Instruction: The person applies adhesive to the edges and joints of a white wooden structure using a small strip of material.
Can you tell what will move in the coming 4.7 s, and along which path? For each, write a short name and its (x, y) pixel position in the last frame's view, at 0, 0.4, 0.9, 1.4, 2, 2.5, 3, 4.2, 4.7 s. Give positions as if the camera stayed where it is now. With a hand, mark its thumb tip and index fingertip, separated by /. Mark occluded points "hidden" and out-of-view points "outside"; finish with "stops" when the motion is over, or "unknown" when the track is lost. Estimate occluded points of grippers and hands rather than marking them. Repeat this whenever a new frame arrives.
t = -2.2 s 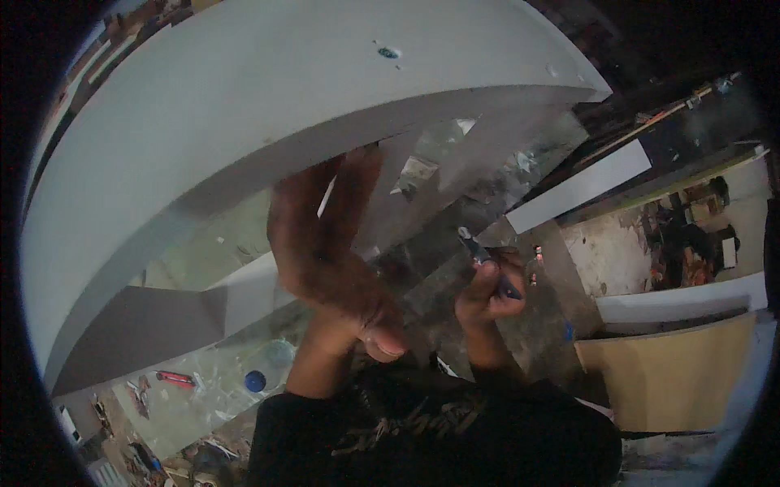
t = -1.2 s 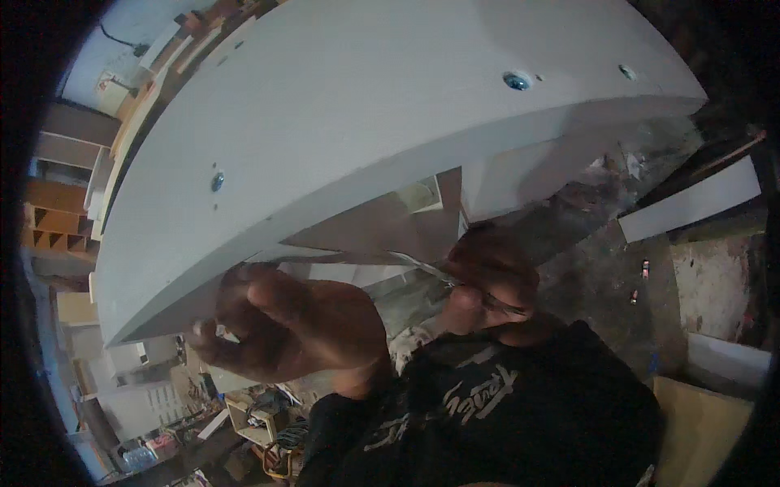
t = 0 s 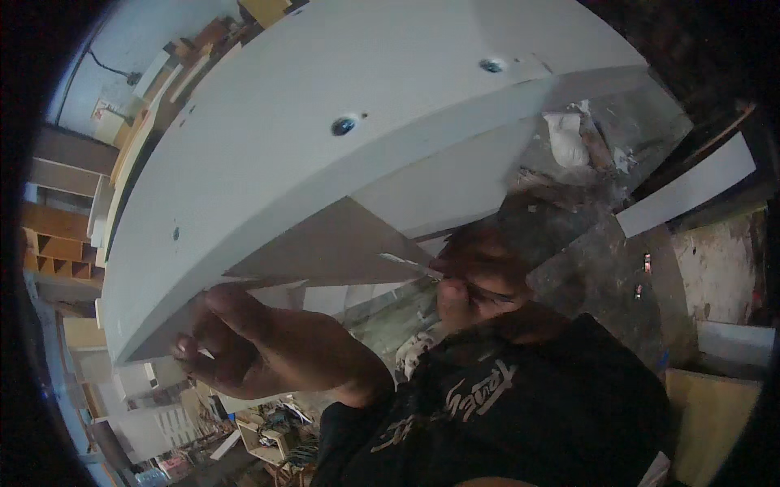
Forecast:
thin metal blade strip: (429, 273) (428, 274) (433, 272) (437, 274) (415, 287) (429, 275) (437, 269) (417, 302) (431, 291)
left hand: (207, 289)/(193, 313) (208, 297)/(223, 301) (217, 298)/(234, 316) (250, 294)/(247, 313) (327, 289)/(286, 320) (401, 300)/(371, 301) (416, 304)/(396, 288) (421, 293)/(403, 279) (433, 295)/(404, 273)
right hand: (435, 277)/(440, 263) (442, 286)/(440, 268) (452, 281)/(447, 263) (448, 285)/(446, 267) (425, 291)/(421, 276) (442, 283)/(439, 266) (442, 272)/(442, 261) (425, 308)/(422, 299) (437, 296)/(436, 291)

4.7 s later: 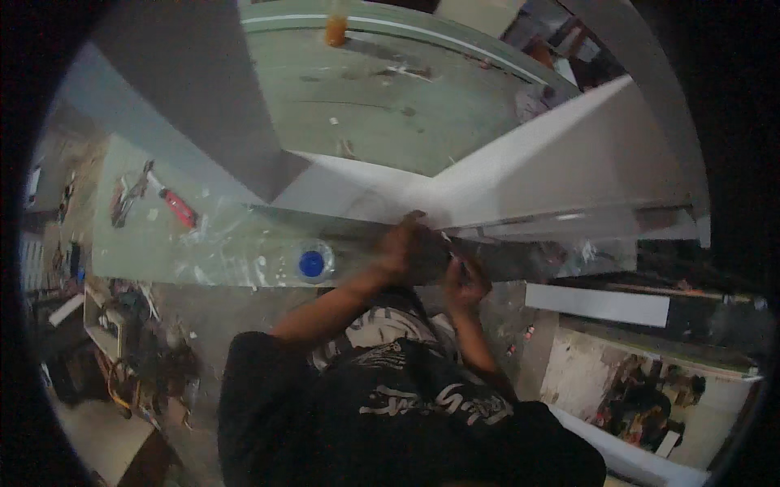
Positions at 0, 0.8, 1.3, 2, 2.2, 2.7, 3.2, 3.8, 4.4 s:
thin metal blade strip: (453, 252) (465, 260) (464, 274) (465, 276) (461, 267) (464, 246) (461, 231) (504, 257) (536, 263)
left hand: (434, 255)/(425, 221) (411, 220)/(409, 210) (474, 214)/(454, 195) (548, 205)/(546, 180) (471, 187)/(449, 164) (530, 204)/(540, 184) (530, 203)/(536, 177) (556, 204)/(557, 170) (606, 182)/(595, 132)
right hand: (456, 259)/(458, 255) (467, 264)/(469, 265) (470, 281)/(472, 279) (469, 284)/(470, 282) (463, 276)/(467, 269) (449, 248)/(474, 232) (448, 242)/(471, 228) (495, 257)/(517, 246) (530, 263)/(546, 252)

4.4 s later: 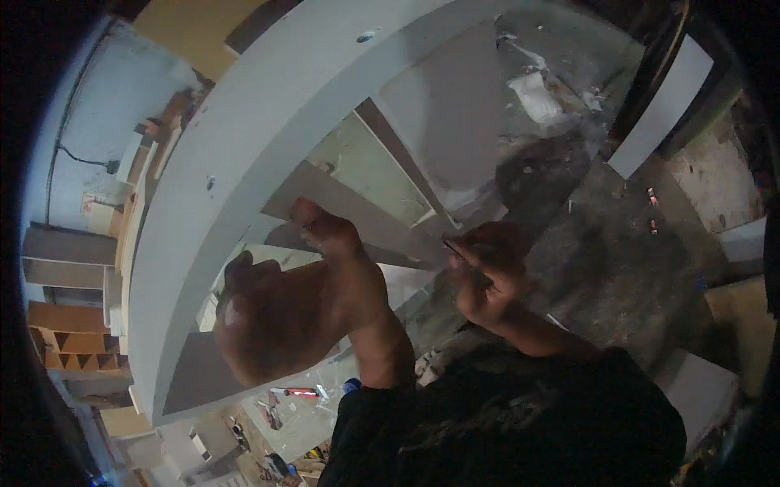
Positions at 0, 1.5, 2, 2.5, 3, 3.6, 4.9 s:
thin metal blade strip: (461, 253) (448, 234) (453, 234) (456, 234) (472, 234) (546, 198) (532, 111)
left hand: (320, 221)/(250, 261) (361, 248)/(291, 278) (373, 256)/(299, 293) (329, 262)/(252, 314) (387, 228)/(305, 268) (282, 260)/(210, 341) (234, 304)/(214, 406)
right hand: (460, 256)/(453, 240) (451, 248)/(446, 228) (457, 242)/(452, 225) (461, 247)/(458, 226) (485, 247)/(479, 230) (561, 222)/(547, 186) (539, 144)/(548, 114)

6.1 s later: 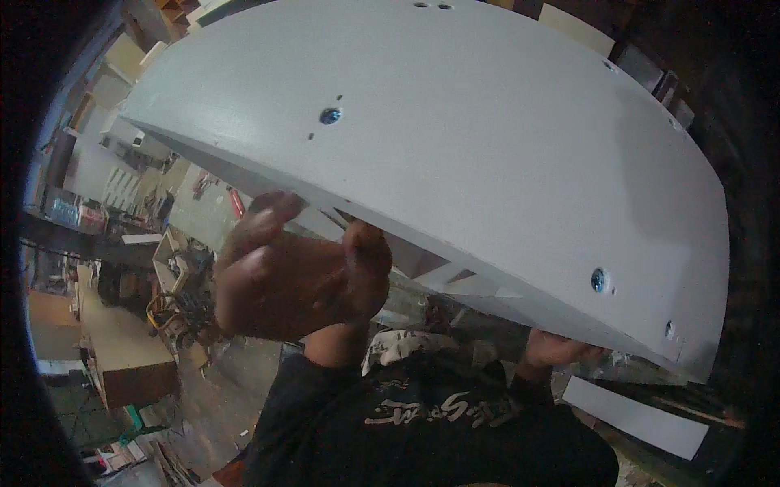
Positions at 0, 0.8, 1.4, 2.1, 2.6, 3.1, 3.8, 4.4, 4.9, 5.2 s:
left hand: (378, 217)/(277, 260) (371, 208)/(227, 87) (419, 222)/(269, 63) (348, 303)/(189, 95) (410, 259)/(205, 95) (408, 241)/(235, 114) (403, 259)/(282, 123) (403, 235)/(251, 123) (315, 251)/(224, 165) (224, 363)/(147, 190)
right hand: (571, 306)/(595, 314) (543, 294)/(568, 293) (533, 300)/(580, 304) (573, 330)/(591, 329) (557, 311)/(586, 310) (557, 308)/(591, 307) (571, 317)/(593, 310) (576, 319)/(594, 306) (589, 323)/(603, 311) (606, 416)/(612, 392)

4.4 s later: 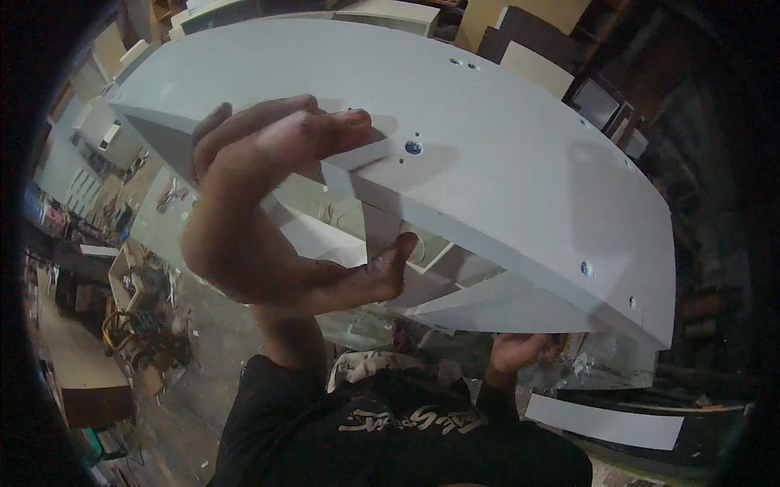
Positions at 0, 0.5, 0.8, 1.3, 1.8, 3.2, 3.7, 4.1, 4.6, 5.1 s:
thin metal blade strip: hidden hidden hidden (318, 346) (255, 287) (310, 288) (299, 299) (314, 283) (313, 285) (314, 293)
left hand: (402, 229)/(317, 89) (329, 235)/(268, 127) (215, 365)/(140, 162) (162, 341)/(246, 156) (149, 305)/(284, 137) (328, 303)/(344, 279) (322, 331)/(340, 311) (323, 317)/(346, 301) (330, 321)/(350, 308) (337, 329)/(355, 312)
right hand: (538, 324)/(553, 311) (551, 325)/(563, 313) (584, 404)/(586, 381) (387, 418)/(378, 367) (315, 360)/(312, 321) (331, 317)/(344, 285) (339, 308)/(349, 276) (341, 303)/(349, 274) (341, 296)/(349, 273) (340, 293)/(348, 272)

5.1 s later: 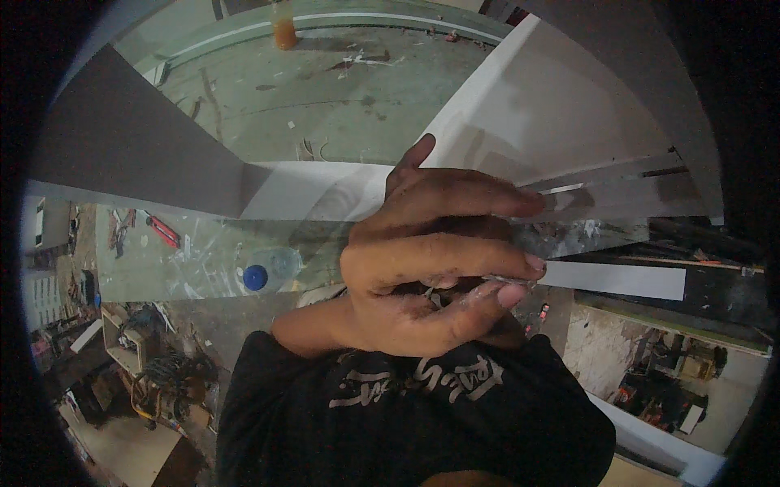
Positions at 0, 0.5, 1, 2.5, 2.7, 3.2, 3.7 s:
thin metal blade strip: (497, 280) (496, 291) (499, 298) (334, 190) stops
left hand: (500, 300)/(516, 273) (494, 305)/(516, 278) (491, 304)/(518, 281) (424, 223)/(319, 178) (427, 259)/(320, 230) (436, 259)/(422, 207) (417, 299)/(435, 233)
right hand: (445, 249)/(428, 218) (436, 248)/(422, 220) (429, 246)/(418, 221) (411, 274)/(425, 249) (410, 297)/(412, 273) (401, 275)/(413, 263) (400, 310)/(408, 290)

